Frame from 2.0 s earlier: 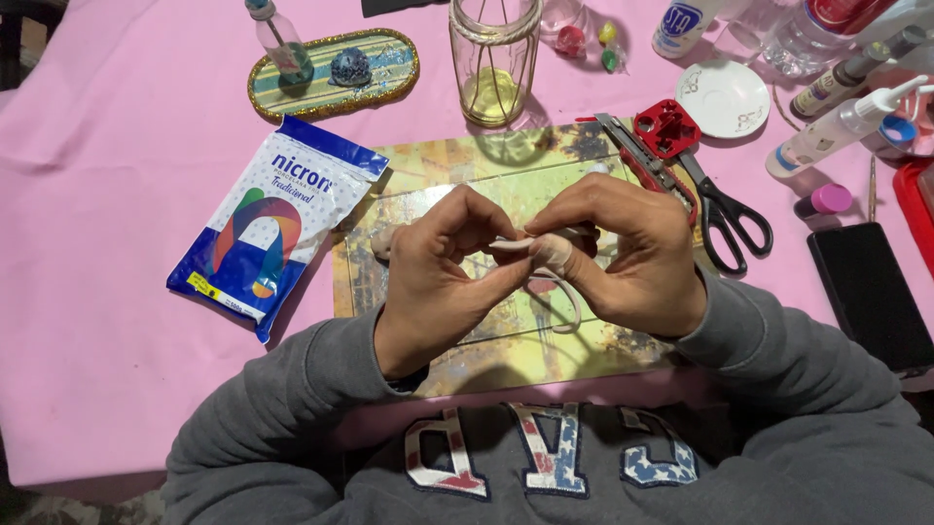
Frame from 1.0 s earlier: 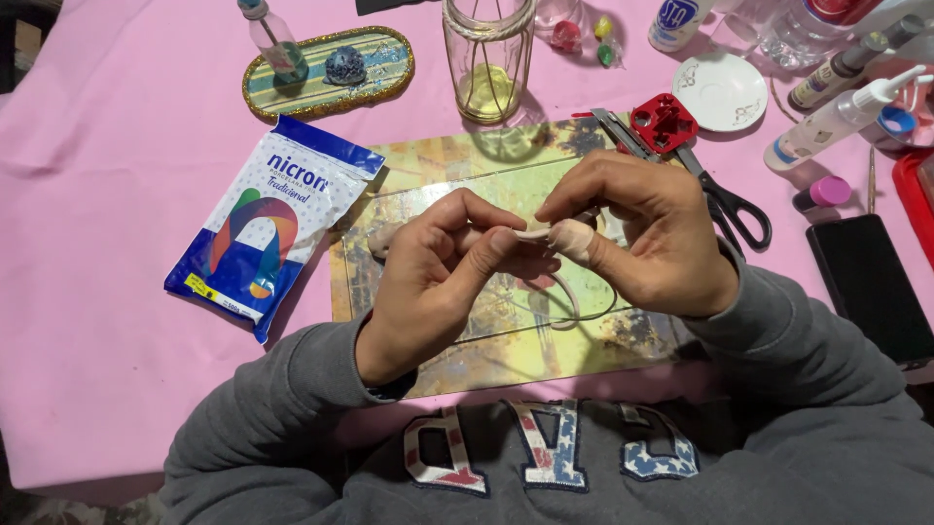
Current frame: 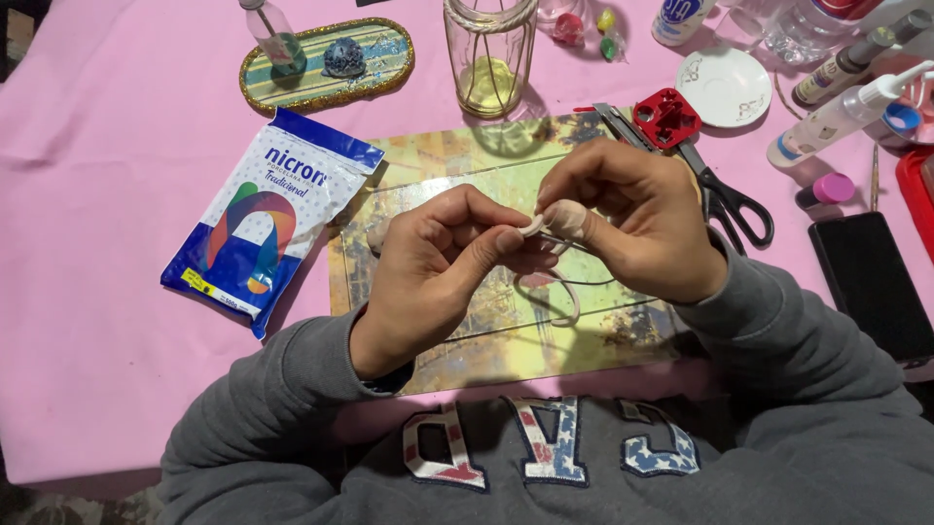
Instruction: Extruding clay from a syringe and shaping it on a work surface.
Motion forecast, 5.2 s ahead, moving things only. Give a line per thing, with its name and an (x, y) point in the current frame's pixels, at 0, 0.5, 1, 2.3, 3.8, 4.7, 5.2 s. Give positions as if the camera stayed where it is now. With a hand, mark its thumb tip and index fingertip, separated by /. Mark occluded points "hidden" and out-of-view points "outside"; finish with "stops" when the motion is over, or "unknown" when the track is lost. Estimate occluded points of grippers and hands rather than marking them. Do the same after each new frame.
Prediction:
long thin beige clay strand: (531, 270) (533, 269) (541, 270) (533, 269) (523, 243) (484, 301) (480, 303)
thin curved metal wire: (595, 283) (563, 269) (556, 224) (564, 242) (517, 225) (594, 244) (598, 248)
left hand: (517, 241)/(525, 230) (514, 227)/(513, 219) (502, 218)/(508, 201) (510, 256)/(518, 204) (475, 229)/(480, 190) (464, 216)/(482, 192) (476, 232)/(482, 194)
right hand: (552, 220)/(550, 200) (538, 246)/(532, 214) (529, 238)/(526, 212) (537, 232)/(544, 226) (545, 252)/(525, 242) (572, 213)/(551, 238) (572, 223)/(556, 243)

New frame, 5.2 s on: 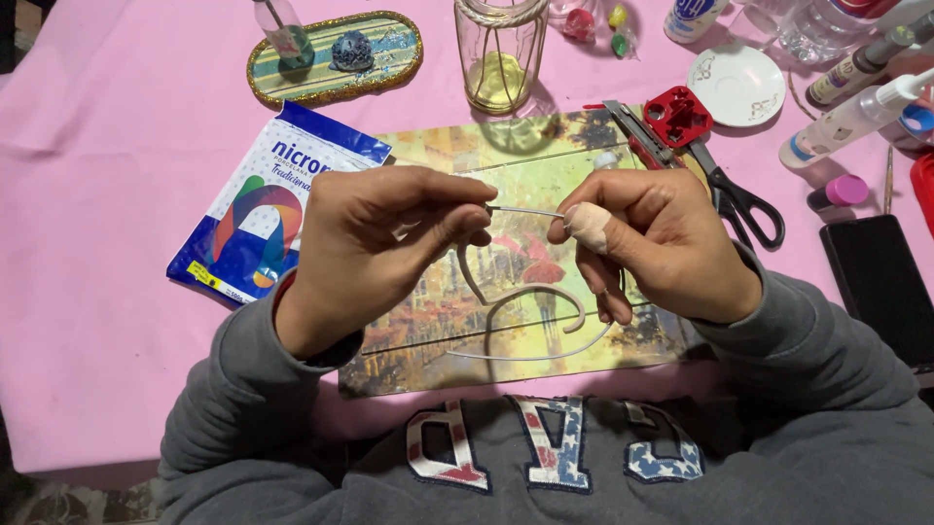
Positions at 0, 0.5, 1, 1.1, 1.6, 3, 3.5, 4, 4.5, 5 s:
long thin beige clay strand: (483, 299) (486, 299) (483, 299) (486, 299) (547, 269) (526, 284) (521, 272) (508, 285) (509, 281) (507, 271)
thin curved metal wire: (601, 245) (601, 245) (591, 233) (614, 251) (594, 295) (505, 307) (515, 308) (536, 269) (550, 248) (544, 237)
left hand: (480, 228)/(486, 190) (467, 221)/(481, 199) (482, 217)/(483, 191) (483, 218)/(487, 192) (498, 235)/(502, 210) (508, 236)/(513, 218) (505, 227)/(502, 189) (501, 222)/(504, 185) (496, 233)/(510, 185) (483, 222)/(504, 185)
right hand: (576, 220)/(560, 241) (576, 226)/(558, 242) (602, 213)/(569, 245) (598, 182)/(557, 217) (550, 239)/(548, 226) (516, 257)/(509, 260) (534, 218)/(506, 225) (539, 272)/(529, 265) (549, 255)/(549, 251) (541, 238)/(541, 230)

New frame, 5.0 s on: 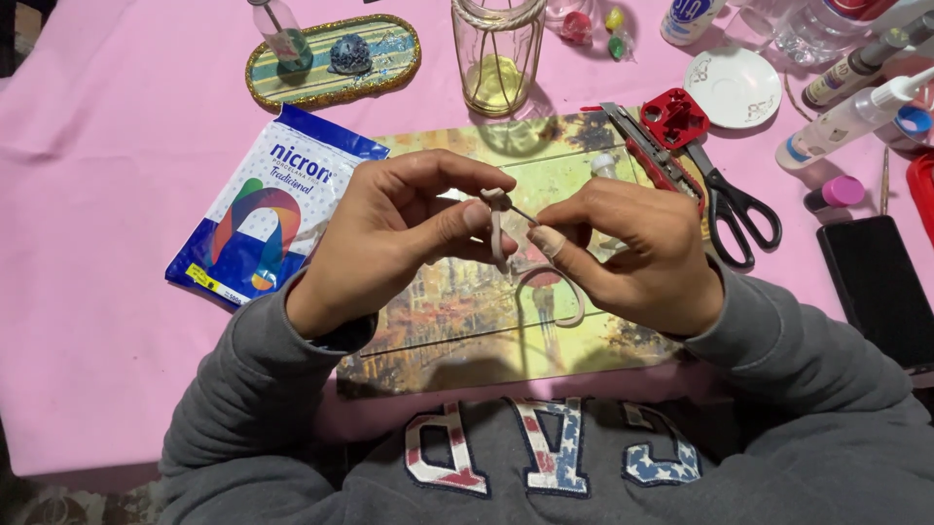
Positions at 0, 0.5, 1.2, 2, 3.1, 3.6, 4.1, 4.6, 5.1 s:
long thin beige clay strand: (508, 271) (500, 265) (491, 253) (463, 237) (516, 163) (472, 175) (483, 209) (556, 230) (549, 219)
thin curved metal wire: (546, 236) (515, 232) (527, 221) (495, 152) (601, 86) (616, 76) (557, 132) (556, 178) (578, 198)
left hand: (483, 221)/(505, 184) (462, 183)/(464, 149) (439, 156)/(441, 129) (388, 124)/(368, 89) (499, 26)/outside (484, 25)/(471, 6) (502, 93)/(496, 67) (535, 167)/(544, 141) (540, 176)/(556, 161)
right hand: (542, 237)/(542, 230) (528, 244)/(504, 251) (538, 246)/(518, 242) (504, 237)/(498, 217) (594, 111)/(555, 138) (614, 100)/(573, 115) (498, 244)/(464, 274) (542, 235)/(553, 184) (557, 232)/(559, 212)

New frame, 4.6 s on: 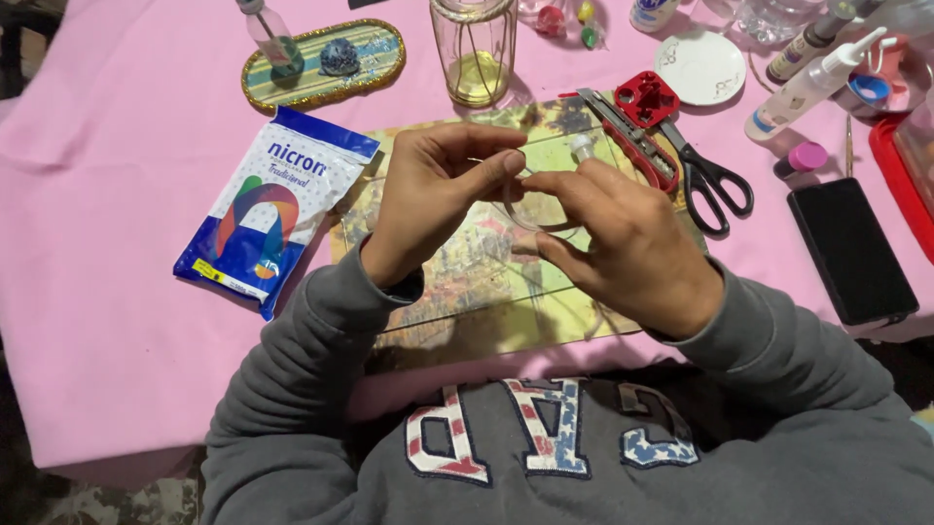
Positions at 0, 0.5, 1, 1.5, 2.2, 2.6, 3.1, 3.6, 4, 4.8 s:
long thin beige clay strand: (540, 227) (531, 217) (631, 157) (603, 198) (560, 261) (560, 239) (524, 220) (488, 239) (510, 150) (569, 148)
thin curved metal wire: (537, 175) (560, 194) (602, 250) (597, 261) (552, 307) (573, 278) (560, 176) (524, 163) (507, 250) (548, 214)
left hand: (515, 164)/(523, 137) (520, 173)/(536, 158) (523, 186)/(539, 178) (534, 209)/(548, 186) (538, 225)/(550, 202) (534, 208)/(533, 193) (497, 153)/(489, 131) (488, 142)/(485, 124) (480, 136)/(478, 120) (463, 118)/(463, 108)
right hand: (527, 233)/(535, 181) (539, 229)/(540, 209) (592, 157)/(613, 156) (558, 205)/(565, 196) (556, 228)/(549, 220) (533, 213)/(524, 208) (518, 237)/(533, 177) (491, 217)/(478, 208) (537, 167)/(484, 134) (589, 138)/(507, 110)

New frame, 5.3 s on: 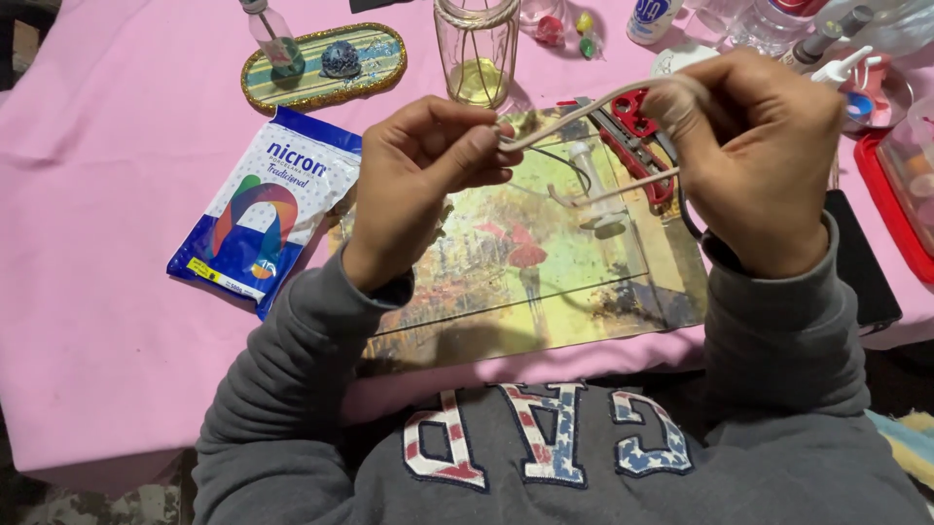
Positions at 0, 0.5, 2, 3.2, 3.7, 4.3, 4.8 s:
long thin beige clay strand: (664, 88) (677, 66) (570, 219) (604, 237) (519, 217) (569, 160) (587, 159)
thin curved metal wire: (581, 178) (589, 213) (560, 212) (573, 224) (583, 183) (540, 242) (573, 200)
left hand: (488, 143)/(493, 117) (509, 171)/(516, 146) (527, 216)/(535, 195) (533, 216)/(538, 181) (512, 196)/(516, 159) (516, 191)/(531, 163) (529, 214)/(530, 194)
right hand: (642, 99)/(654, 97) (716, 90)/(620, 21) (554, 209)/(553, 196) (637, 198)/(636, 189) (516, 236)/(521, 225) (574, 193)/(547, 196) (575, 177)/(574, 177)

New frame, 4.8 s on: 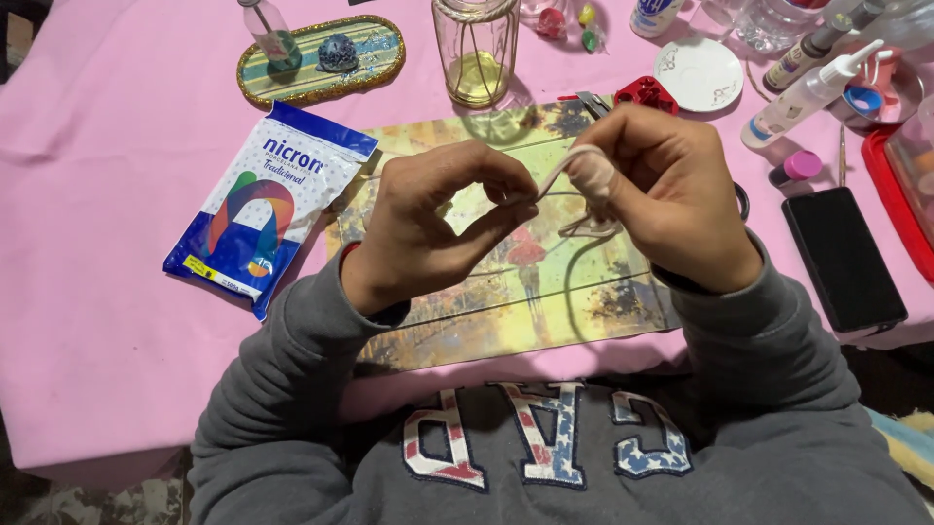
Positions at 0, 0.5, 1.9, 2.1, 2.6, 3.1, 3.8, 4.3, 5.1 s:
long thin beige clay strand: (587, 155) (516, 183) (558, 129) (547, 167) (533, 256) (530, 261) (497, 202) (523, 187) (600, 132)
thin curved metal wire: (572, 197) (504, 246) (554, 275) (530, 328) (550, 308) (555, 285) (566, 158) (558, 154) (557, 170)
left hand: (528, 211)/(529, 191) (490, 147)/(487, 124) (495, 229)/(499, 216) (492, 250)/(499, 229) (502, 252)/(501, 231) (511, 238)/(508, 223) (490, 145)/(476, 113) (486, 139)/(476, 114) (514, 191)/(512, 159)
right hand: (575, 172)/(573, 172) (517, 245)/(520, 133) (551, 130)/(561, 113) (539, 166)/(543, 161) (525, 251)/(518, 244) (522, 222)/(512, 238) (505, 227)/(515, 166) (508, 205)/(499, 208) (544, 143)/(560, 132)

